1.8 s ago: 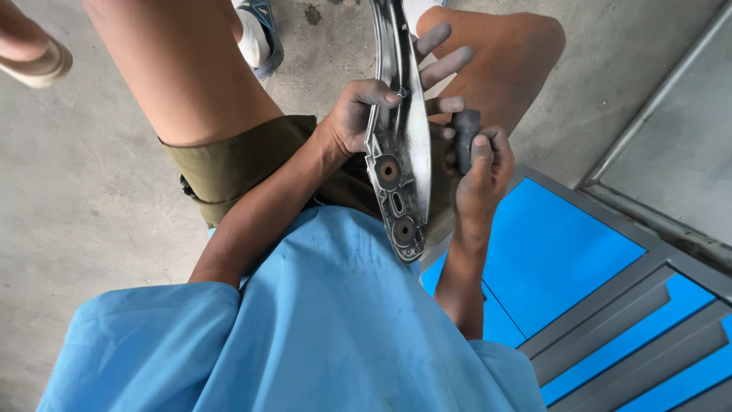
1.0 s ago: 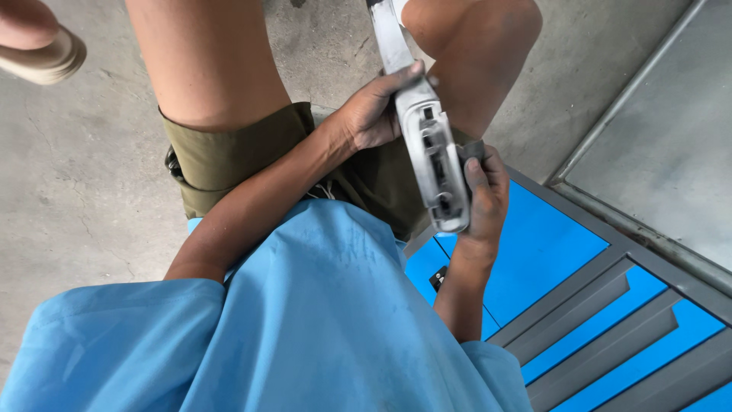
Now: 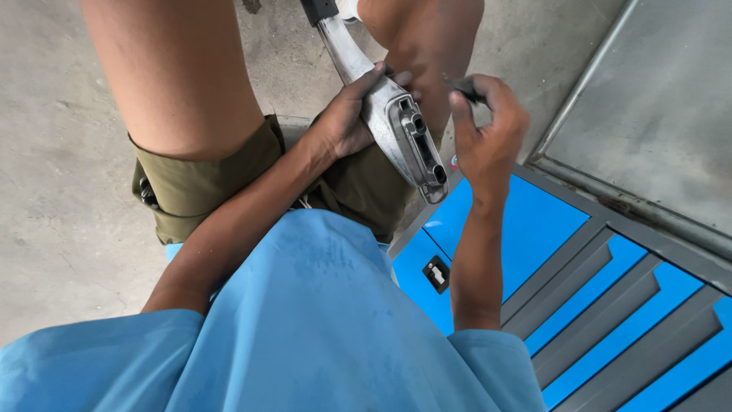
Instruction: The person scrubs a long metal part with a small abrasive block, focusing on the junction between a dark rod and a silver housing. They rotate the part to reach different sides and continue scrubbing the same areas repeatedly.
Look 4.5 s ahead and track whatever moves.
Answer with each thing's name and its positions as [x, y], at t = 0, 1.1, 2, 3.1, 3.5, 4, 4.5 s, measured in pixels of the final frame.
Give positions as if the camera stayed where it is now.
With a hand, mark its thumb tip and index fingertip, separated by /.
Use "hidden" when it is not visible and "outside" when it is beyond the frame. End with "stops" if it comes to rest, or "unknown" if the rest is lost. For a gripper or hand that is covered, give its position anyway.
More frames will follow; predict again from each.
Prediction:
long metal part with dark rod and silver housing: [372, 87] [365, 65] [367, 77] [374, 69] [364, 75] [374, 70] [360, 70]
small dark abrasive block: [463, 88] [360, 94] [363, 116] [370, 98] [363, 108] [368, 101] [359, 100]
left hand: [379, 64]/[395, 71] [382, 99]/[391, 76] [362, 136]/[385, 105] [359, 119]/[374, 103] [362, 124]/[370, 109] [365, 131]/[373, 117] [358, 120]/[364, 103]
right hand: [452, 96]/[463, 88] [408, 130]/[440, 106] [395, 134]/[416, 106] [411, 116]/[430, 87] [415, 120]/[430, 90] [420, 112]/[437, 88] [409, 117]/[426, 90]

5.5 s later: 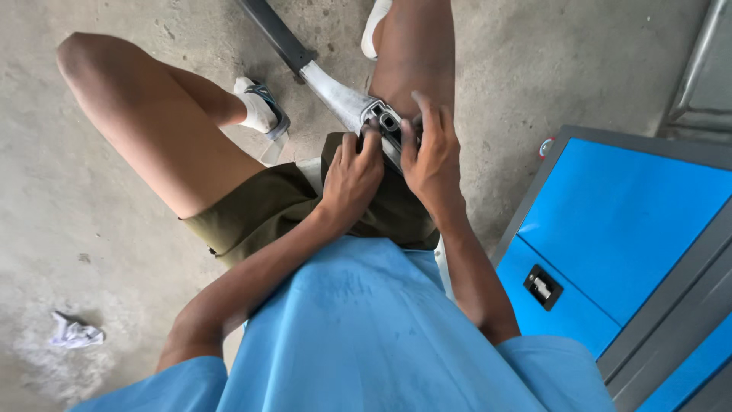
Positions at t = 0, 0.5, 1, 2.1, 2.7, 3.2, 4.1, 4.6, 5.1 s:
long metal part with dark rod and silver housing: [345, 101] [342, 87] [349, 96] [345, 93] [345, 89] [349, 84] [340, 93] [343, 83] [342, 82]
small dark abrasive block: [367, 132] [360, 103] [351, 136] [369, 118] [373, 107] stops
left hand: [366, 139]/[371, 111] [371, 136]/[371, 110] [358, 146]/[362, 122] [362, 141]/[368, 119] [366, 156]/[367, 145] [380, 143]/[377, 130] [366, 138]/[363, 132] [373, 141]/[372, 125] [372, 150]/[372, 138]
right hand: [409, 119]/[420, 89] [408, 116]/[416, 88] [409, 120]/[423, 92] [402, 126]/[420, 99] [402, 123]/[421, 95] [411, 107]/[423, 80] [393, 115]/[410, 81] [392, 106]/[410, 74] [403, 101]/[415, 71]

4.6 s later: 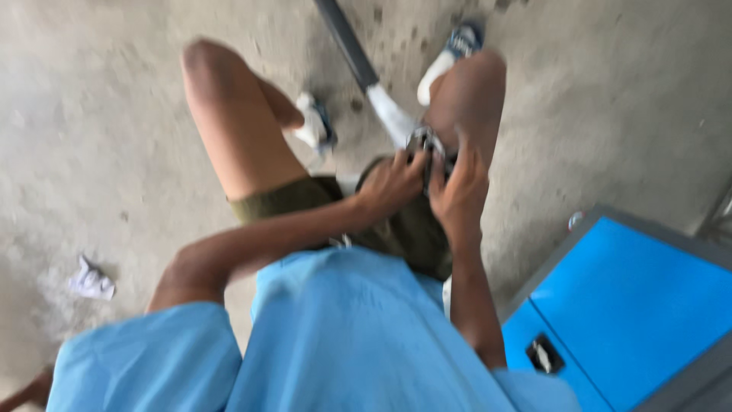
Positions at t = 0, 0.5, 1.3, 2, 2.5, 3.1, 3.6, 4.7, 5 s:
small dark abrasive block: [415, 148] [417, 150] [427, 131] [426, 131] [415, 132] [415, 147] [418, 141] [425, 142] [415, 159]
left hand: [410, 178]/[413, 164] [408, 186]/[410, 175] [430, 165]/[426, 165] [418, 175]/[418, 171] [414, 166]/[412, 163] [407, 183]/[410, 179] [408, 174]/[414, 154] [411, 185]/[413, 176] [411, 183]/[417, 170]
right hand: [435, 152]/[458, 128] [446, 149]/[463, 126] [446, 147]/[461, 123] [438, 138]/[461, 113] [447, 144]/[470, 121] [446, 151]/[468, 130] [450, 158]/[471, 137] [453, 161]/[474, 145] [452, 163]/[476, 145]

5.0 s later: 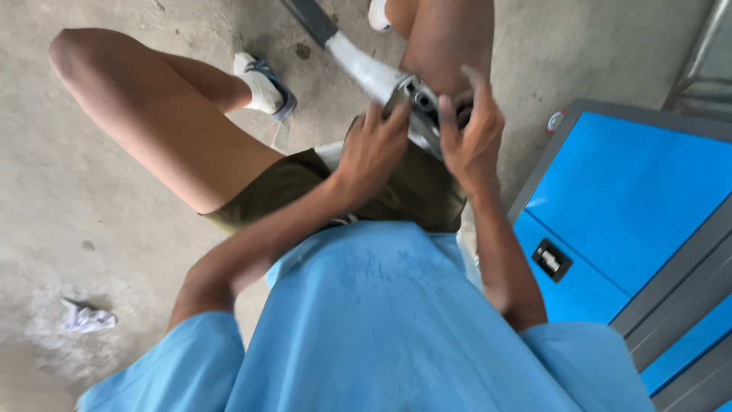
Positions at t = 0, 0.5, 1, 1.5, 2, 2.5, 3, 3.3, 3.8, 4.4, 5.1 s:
long metal part with dark rod and silver housing: [373, 76] [370, 68] [370, 76] [373, 69] [378, 75] [375, 74] [379, 77] [378, 76] [378, 76] [364, 89] [367, 92]
small dark abrasive block: [396, 103] [398, 82] [386, 109] [378, 110] [430, 143] [405, 103] [441, 150] [465, 169] [528, 140] [484, 107] [447, 110]
left hand: [397, 131]/[400, 115] [395, 133]/[395, 125] [382, 125]/[393, 101] [369, 143]/[386, 113] [408, 169]/[425, 149] [378, 142]/[408, 109] [433, 185]/[444, 163] [438, 196]/[470, 169] [358, 103]/[355, 95] [356, 48]/[363, 64] [352, 49]/[364, 71]
right hand: [443, 98]/[465, 70] [440, 90]/[465, 64] [438, 97]/[466, 67] [442, 93]/[465, 67] [451, 93]/[471, 69] [458, 86]/[476, 64] [481, 88]/[486, 67] [539, 90]/[518, 69] [532, 151]/[541, 138] [464, 104]/[480, 100] [426, 118]/[436, 94]

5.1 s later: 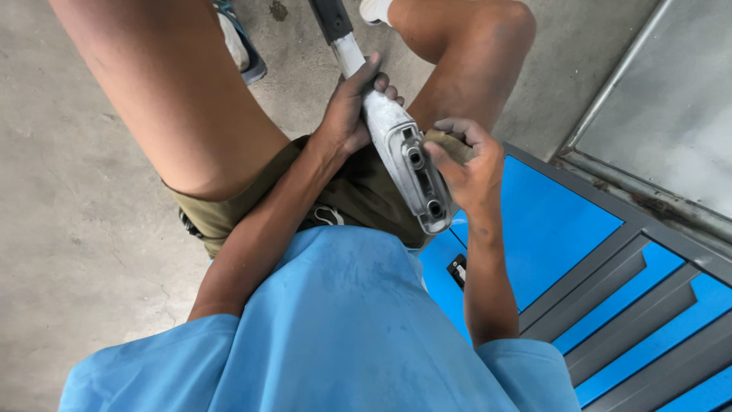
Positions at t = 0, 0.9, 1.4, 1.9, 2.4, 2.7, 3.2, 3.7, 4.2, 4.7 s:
long metal part with dark rod and silver housing: [377, 103] [387, 115] stops
small dark abrasive block: [447, 144] [438, 142] [442, 157] [444, 150] [438, 151] [437, 146] [446, 156] [441, 144] [458, 159] [441, 141]
left hand: [373, 56]/[375, 79] [394, 78]/[384, 87] [397, 83]/[386, 94] [396, 84]/[387, 90] [392, 81]/[383, 91] [392, 83]/[382, 92] [395, 84]/[390, 90] stops
right hand: [428, 146]/[440, 127] [422, 144]/[433, 140] [423, 150]/[433, 145] [426, 147]/[434, 142] [422, 149]/[430, 145] [423, 148]/[432, 141] [425, 144]/[432, 138] [425, 145]/[434, 140] [432, 146]/[440, 140] [425, 141]/[434, 136]

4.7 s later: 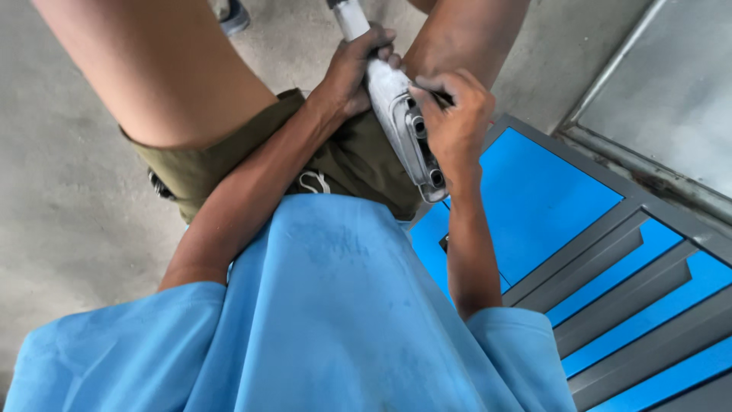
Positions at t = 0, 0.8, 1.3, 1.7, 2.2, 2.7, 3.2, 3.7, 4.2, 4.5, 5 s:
small dark abrasive block: [435, 96] [448, 126] [436, 96] [438, 104] [453, 116] [445, 105] [460, 120] [442, 108] [452, 116] [457, 121] [441, 103]
right hand: [417, 97]/[427, 91] [422, 108]/[433, 104] [419, 102]/[433, 96] [419, 103]/[430, 99] [427, 103]/[439, 98] [422, 103]/[435, 98] [435, 109]/[446, 104] [426, 107]/[437, 101] [426, 109]/[438, 102] [427, 104]/[440, 99] [421, 107]/[434, 103]

